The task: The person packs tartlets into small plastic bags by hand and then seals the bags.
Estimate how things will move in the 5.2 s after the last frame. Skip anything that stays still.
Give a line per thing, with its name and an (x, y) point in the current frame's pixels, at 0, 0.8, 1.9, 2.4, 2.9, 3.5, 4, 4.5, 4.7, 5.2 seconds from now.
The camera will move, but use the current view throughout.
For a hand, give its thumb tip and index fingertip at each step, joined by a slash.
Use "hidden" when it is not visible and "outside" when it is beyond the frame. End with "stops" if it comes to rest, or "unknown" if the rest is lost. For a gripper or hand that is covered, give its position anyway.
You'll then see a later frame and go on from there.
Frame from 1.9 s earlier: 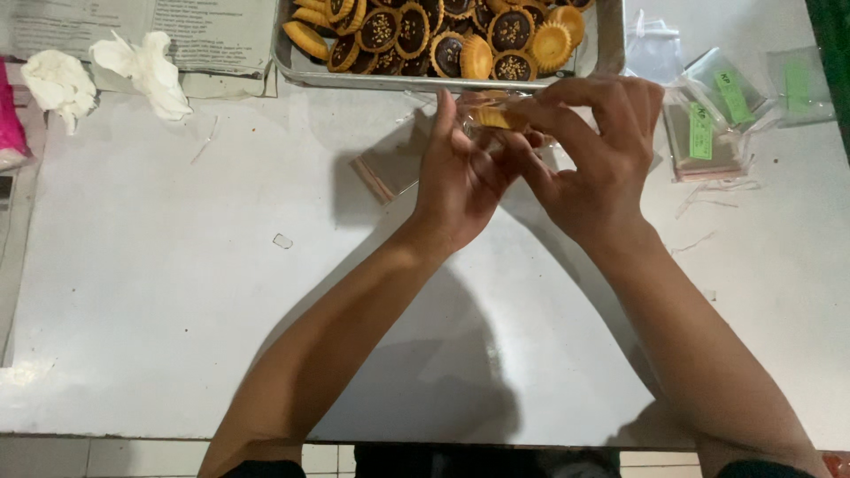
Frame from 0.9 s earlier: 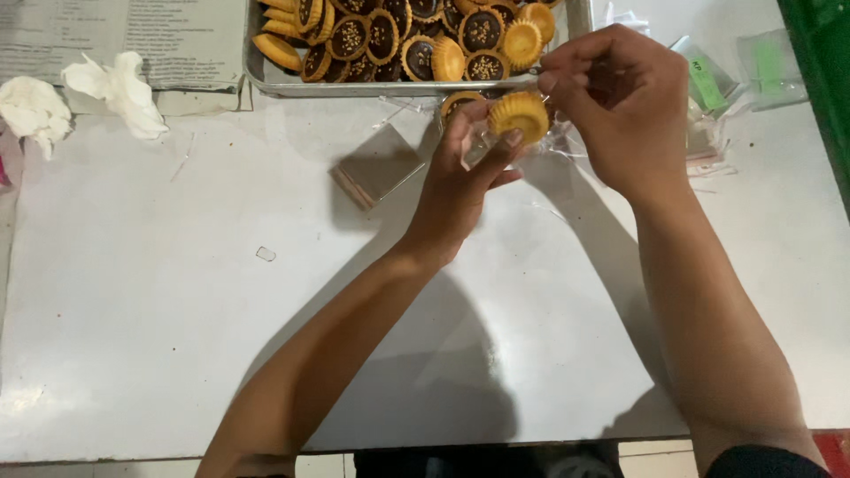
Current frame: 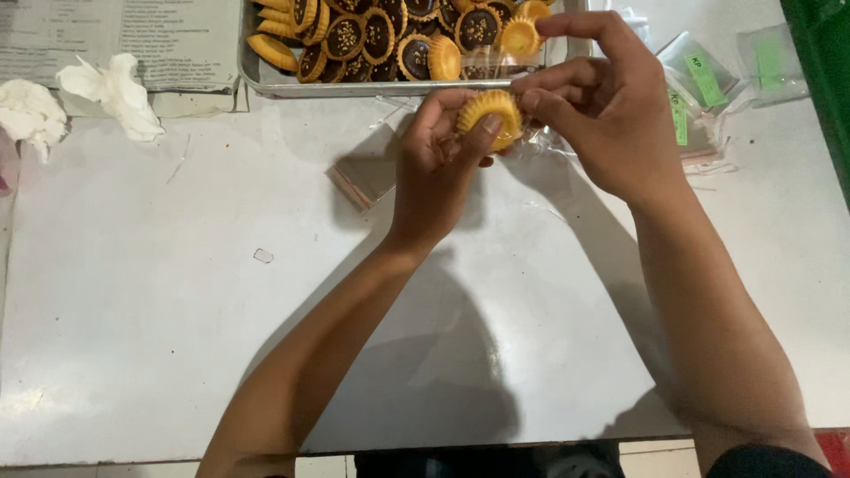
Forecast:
tartlet in a clear plastic bag: (489, 119) (484, 123) (490, 146) (487, 141) (429, 109) (446, 117) (459, 120) (468, 120) (473, 121) (481, 128)
left hand: (492, 121)/(485, 107) (449, 102)/(457, 83) (493, 136)/(501, 123) (460, 112)/(470, 101) (386, 84)/(394, 75) (407, 89)/(417, 81) (421, 91)/(432, 82) (430, 93)/(441, 84) (447, 99)/(446, 79) (453, 104)/(459, 94)
right hand: (522, 94)/(541, 36) (515, 100)/(534, 47) (510, 102)/(519, 106) (584, 60)/(576, 67) (550, 70)/(555, 84) (589, 130)/(574, 58) (503, 119)/(518, 73) (505, 108)/(521, 68) (511, 103)/(517, 62) (512, 104)/(513, 51)

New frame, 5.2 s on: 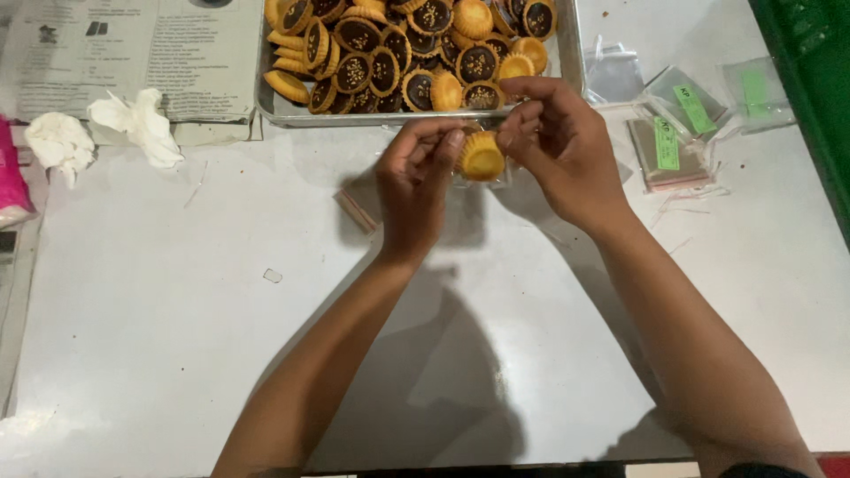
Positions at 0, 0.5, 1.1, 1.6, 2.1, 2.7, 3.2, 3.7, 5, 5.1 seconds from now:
tartlet in a clear plastic bag: (481, 157) (482, 152) (487, 172) (488, 167) (477, 141) (474, 133) stops
left hand: (454, 136)/(459, 126) (450, 133)/(449, 115) (447, 148)/(456, 151) (476, 154)/(467, 144) (457, 154)/(473, 140) (468, 167)/(462, 152) (442, 157)/(444, 148) (520, 215)/(505, 185) (328, 188)/(303, 143) (321, 193)/(303, 146)
right hand: (509, 135)/(509, 88) (508, 127)/(511, 100) (522, 144)/(528, 140) (504, 158)/(535, 148) (499, 151)/(484, 143) (482, 170)/(485, 145) (575, 89)/(574, 77) (677, 58)/(656, 65) (395, 215)/(378, 208) (390, 210)/(387, 214)

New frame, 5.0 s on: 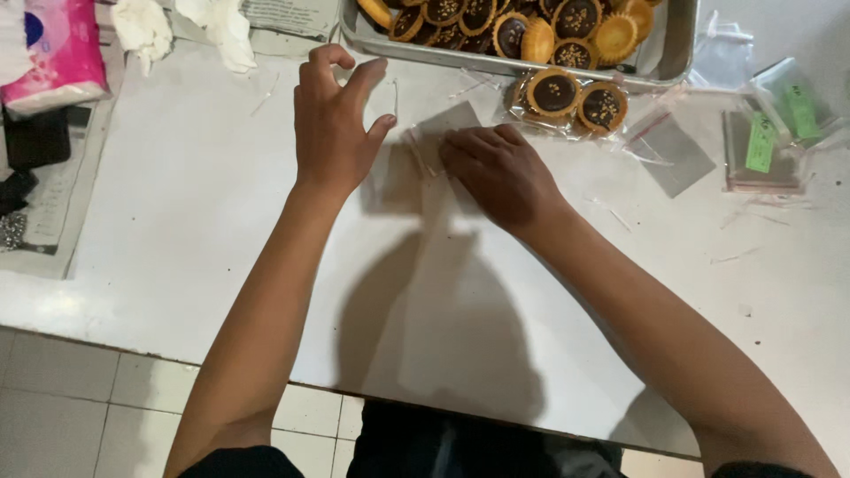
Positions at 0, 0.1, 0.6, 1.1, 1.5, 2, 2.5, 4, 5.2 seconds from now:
small clear plastic bag: (449, 143) (449, 141) (468, 144) (644, 42) (608, 88) (610, 86) (612, 82) (606, 69) (605, 64)
stack of clear plastic bags: (441, 141) (443, 140) (425, 145) stops
left hand: (395, 122)/(384, 67) (387, 126)/(381, 71) (454, 102)/(457, 72) (615, 67)/(608, 74) (603, 93)/(586, 97) (622, 71)/(611, 74) (619, 65)/(623, 47) (589, 11)/(612, 12) (577, 4)/(625, 14)
right hand: (458, 163)/(443, 151) (456, 156)/(451, 159) (509, 126)/(503, 118) (665, 59)/(688, 2) (606, 88)/(641, 82) (620, 78)/(643, 68) (615, 79)/(633, 69) (646, 65)/(586, 50) (665, 76)/(578, 30)

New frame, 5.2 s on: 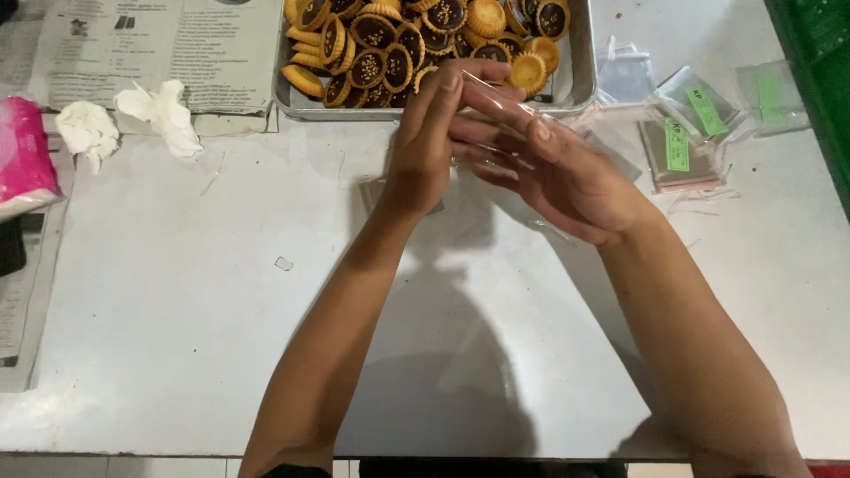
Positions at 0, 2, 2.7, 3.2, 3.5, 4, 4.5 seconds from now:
chocolate tartlet with nut sprinkles: hidden (526, 55) (490, 135) (482, 159) (490, 160) (455, 161) (467, 174)
small clear plastic bag: (491, 117) (448, 150) (448, 148) (467, 161) (471, 158) (450, 162) (467, 173)
left hand: (451, 75)/(502, 71) (424, 176)/(422, 132) (428, 182)/(423, 131) (441, 182)/(435, 128) (431, 170)/(439, 131) (439, 189)/(435, 140) (476, 197)/(502, 163)
right hand: (535, 126)/(467, 89) (512, 63)/(518, 48) (509, 123)/(515, 110) (494, 132)/(507, 131) (499, 128)/(509, 138) (483, 142)/(484, 140) (493, 136)/(492, 109)

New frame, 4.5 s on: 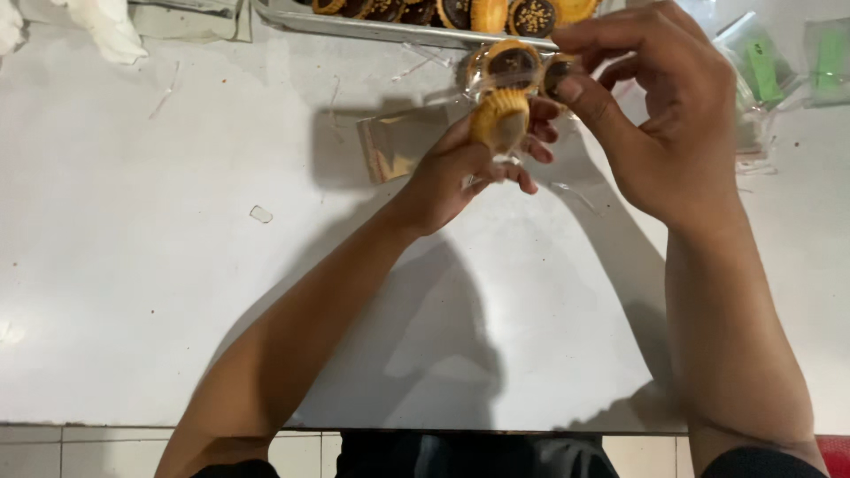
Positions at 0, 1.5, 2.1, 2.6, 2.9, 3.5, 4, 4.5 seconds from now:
chocolate tartlet with nut sprinkles: (501, 121) (505, 162) (516, 172) (509, 169) (510, 168) (497, 147) stops
small clear plastic bag: (501, 119) (505, 151) (517, 163) (512, 159) (513, 160) (499, 138) stops
left hand: (510, 151)/(545, 111) (496, 131)/(497, 117) (512, 151)/(518, 137) (501, 143)/(505, 116) (505, 148)/(516, 124) (474, 118)/(483, 109) (467, 114)/(474, 106) (470, 117)/(481, 112)
right hand: (557, 73)/(564, 35) (504, 111)/(510, 102) (551, 99)/(548, 106) (514, 123)/(522, 115) (522, 117)/(529, 115) (625, 57)/(624, 69) (647, 38)/(642, 71) (661, 46)/(659, 29)

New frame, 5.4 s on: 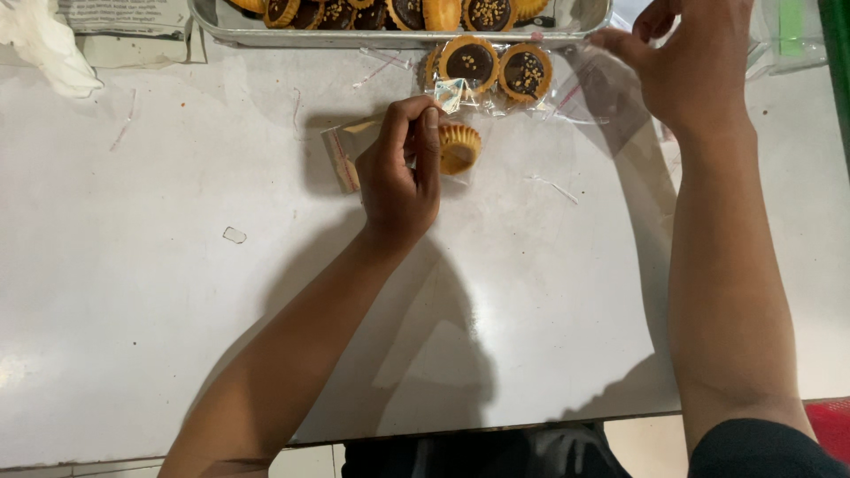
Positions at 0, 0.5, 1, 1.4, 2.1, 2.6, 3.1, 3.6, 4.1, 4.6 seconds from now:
chocolate tartlet with nut sprinkles: (457, 149) (458, 149) (458, 146) (436, 124) (445, 110) (455, 116) (466, 117) (465, 140) (455, 105) (385, 71)
small clear plastic bag: (457, 138) (458, 138) (458, 135) (437, 116) (444, 101) (455, 109) (466, 116) (465, 136) (455, 105) (388, 74)
left hand: (427, 118)/(438, 113) (427, 116)/(439, 113) (427, 115)/(437, 109) (394, 105)/(408, 93) (409, 97)/(411, 89) (422, 98)/(421, 82) (425, 94)/(429, 83) (443, 117)/(433, 115) (414, 96)/(416, 58) (360, 112)/(381, 100)

